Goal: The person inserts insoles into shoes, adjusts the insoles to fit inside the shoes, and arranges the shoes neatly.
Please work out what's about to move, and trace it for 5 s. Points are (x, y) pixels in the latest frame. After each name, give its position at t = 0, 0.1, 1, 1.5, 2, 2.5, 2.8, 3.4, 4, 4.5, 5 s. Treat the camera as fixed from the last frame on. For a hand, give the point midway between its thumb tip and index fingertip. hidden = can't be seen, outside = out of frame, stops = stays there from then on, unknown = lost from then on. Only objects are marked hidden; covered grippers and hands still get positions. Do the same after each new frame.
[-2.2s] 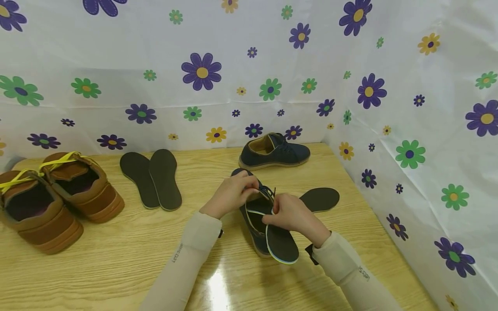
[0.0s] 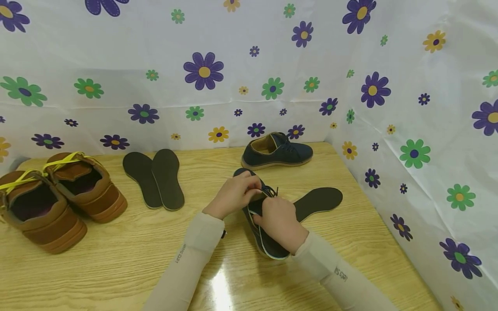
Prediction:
black insole: (265, 232) (264, 231) (265, 224) (263, 217) (260, 214) (259, 211) (262, 217) (264, 218) (263, 216) stops
right hand: (253, 212) (252, 212) (258, 230) (257, 221) (254, 217) (253, 214) (256, 228) (261, 224) (257, 219) (256, 221) (260, 223)

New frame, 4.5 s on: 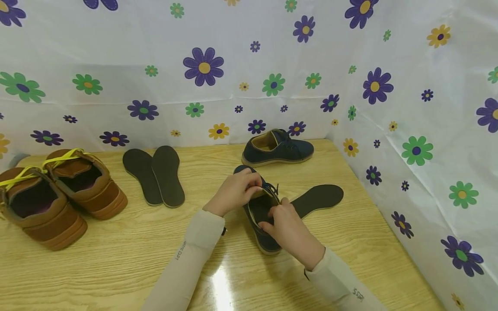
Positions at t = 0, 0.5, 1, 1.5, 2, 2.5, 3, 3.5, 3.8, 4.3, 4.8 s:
navy blue lace-up shoe: (258, 211) (257, 210) (257, 211) (258, 210) (257, 210) (258, 210) (261, 211) (262, 211) (263, 211) (263, 211) (268, 209)
right hand: (256, 219) (261, 220) (253, 227) (252, 238) (247, 235) (247, 234) (260, 207) (259, 192) (258, 192) (259, 190) (266, 188)

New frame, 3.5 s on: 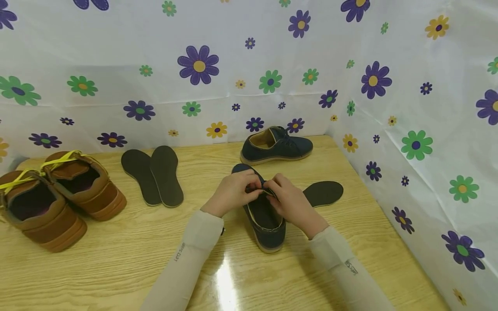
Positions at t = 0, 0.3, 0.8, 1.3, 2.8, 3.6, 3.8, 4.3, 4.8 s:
left hand: (252, 189) (252, 190) (245, 192) (252, 188) (252, 190) (248, 174) (245, 166) (246, 151) (249, 148)
right hand: (257, 190) (256, 190) (257, 189) (264, 186) (269, 180) (279, 178) stops

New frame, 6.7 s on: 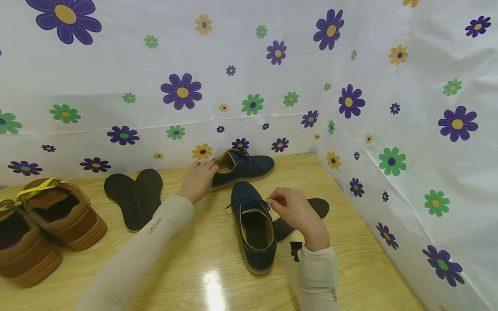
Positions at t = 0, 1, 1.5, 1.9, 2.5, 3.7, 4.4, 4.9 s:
navy blue lace-up shoe: (237, 168) (216, 177) (209, 189) (207, 200) (206, 212) (210, 223) stops
left hand: (209, 171) (197, 190) (203, 205) (206, 217) (213, 231) (219, 246) (219, 246) (214, 249)

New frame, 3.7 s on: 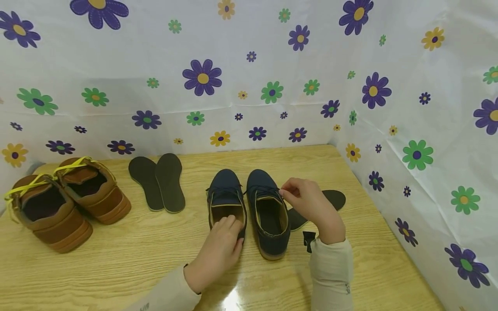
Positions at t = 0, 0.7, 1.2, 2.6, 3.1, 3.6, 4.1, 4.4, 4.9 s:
navy blue lace-up shoe: (226, 208) (226, 208) (225, 210) (220, 216) stops
black insole: (329, 200) (329, 200) (329, 200) (310, 208) (311, 211) (312, 212) (313, 210) (312, 207) (316, 192)
left hand: (235, 230) (235, 230) (230, 233) (209, 211) stops
right hand: (271, 191) (272, 191) (275, 191) (318, 198) (317, 199) (314, 202) (313, 204) (314, 193) (316, 177)

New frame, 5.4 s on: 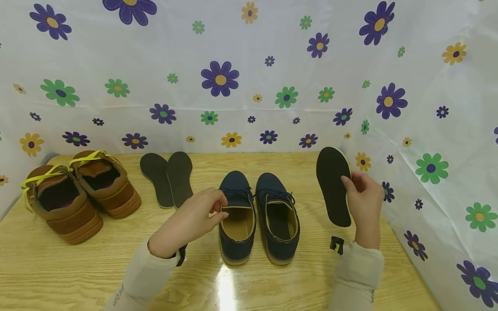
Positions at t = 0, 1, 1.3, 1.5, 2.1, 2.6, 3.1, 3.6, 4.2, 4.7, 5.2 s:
black insole: (335, 187) (284, 185) (267, 193) (262, 195) (262, 198) (261, 191) (260, 190) (264, 190) (256, 197) (247, 198) (246, 195)
left hand: (221, 209) (235, 193) (238, 192) (239, 194) (232, 193) (220, 183) (216, 179) (219, 175) (242, 198) (233, 197) (232, 193)
right hand: (331, 174) (279, 181) (266, 187) (261, 189) (258, 185) (256, 189) (254, 192) (257, 191) (246, 196) (239, 199) (237, 195)

